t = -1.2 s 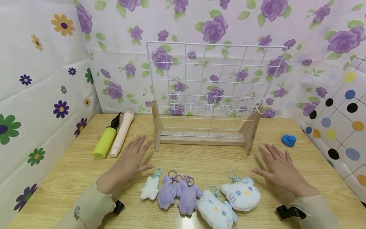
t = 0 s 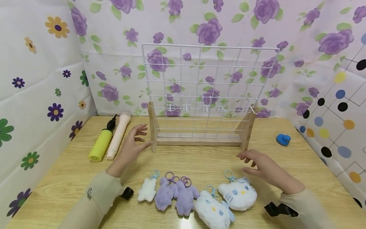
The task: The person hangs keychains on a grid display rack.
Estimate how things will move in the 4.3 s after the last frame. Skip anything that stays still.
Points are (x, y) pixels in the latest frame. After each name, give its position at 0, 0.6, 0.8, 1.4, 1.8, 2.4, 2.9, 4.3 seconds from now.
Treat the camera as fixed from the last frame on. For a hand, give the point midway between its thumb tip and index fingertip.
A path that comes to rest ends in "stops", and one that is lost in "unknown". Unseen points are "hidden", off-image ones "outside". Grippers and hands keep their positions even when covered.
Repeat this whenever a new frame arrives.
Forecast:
white and blue cat plush keychain: (239, 195) (239, 195) (239, 195) (239, 195) (239, 194) (240, 195) (240, 195) (237, 181)
right hand: (236, 161) (228, 168) (226, 169) (225, 172) (225, 171) (226, 171) (227, 169) (237, 155)

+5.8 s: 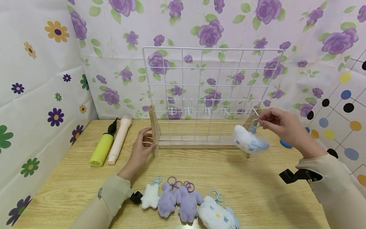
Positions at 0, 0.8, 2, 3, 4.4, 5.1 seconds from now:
right hand: (255, 121) (258, 116) (260, 112) (249, 144) (213, 189) (210, 192)

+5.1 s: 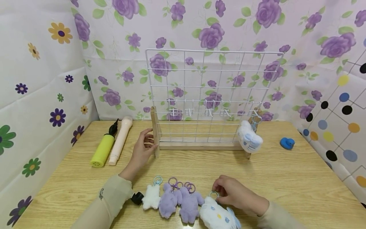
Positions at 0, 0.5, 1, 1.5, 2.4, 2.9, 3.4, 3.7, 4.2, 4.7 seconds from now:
white and blue cat plush keychain: (218, 215) (219, 215) (219, 215) (218, 215) (220, 208) (224, 180) (228, 166) (227, 154) (229, 145) (228, 139)
right hand: (211, 193) (210, 194) (211, 194) (213, 192) (220, 179) (226, 161) (230, 145) (230, 135) (231, 124) (230, 117)

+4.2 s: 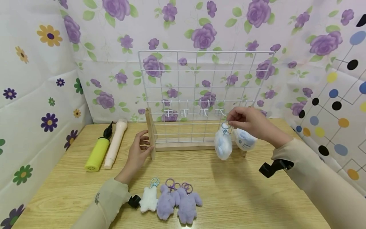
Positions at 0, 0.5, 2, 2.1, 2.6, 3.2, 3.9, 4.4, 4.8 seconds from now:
white and blue cat plush keychain: (224, 144) (223, 138) (219, 137) stops
right hand: (225, 123) (225, 116) (223, 113) (224, 112) (222, 117) (219, 133) (205, 158) (197, 173) (191, 181)

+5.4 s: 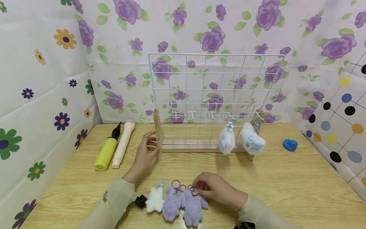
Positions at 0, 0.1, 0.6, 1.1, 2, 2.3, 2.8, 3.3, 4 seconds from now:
purple plush keychain: (193, 207) (193, 207) (193, 208) (193, 209) (195, 209) (197, 206) (203, 193) (205, 183) (209, 161)
right hand: (193, 188) (192, 188) (192, 188) (192, 189) (197, 186) (199, 183) (203, 175) (205, 166) (210, 143)

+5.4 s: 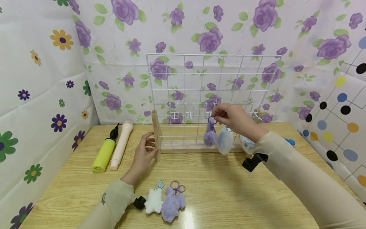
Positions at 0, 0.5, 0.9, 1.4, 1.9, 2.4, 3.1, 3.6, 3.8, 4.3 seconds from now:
right hand: (211, 118) (210, 118) (209, 118) (212, 114) (211, 123) (203, 139) (185, 167) (177, 176) (175, 178) (173, 181)

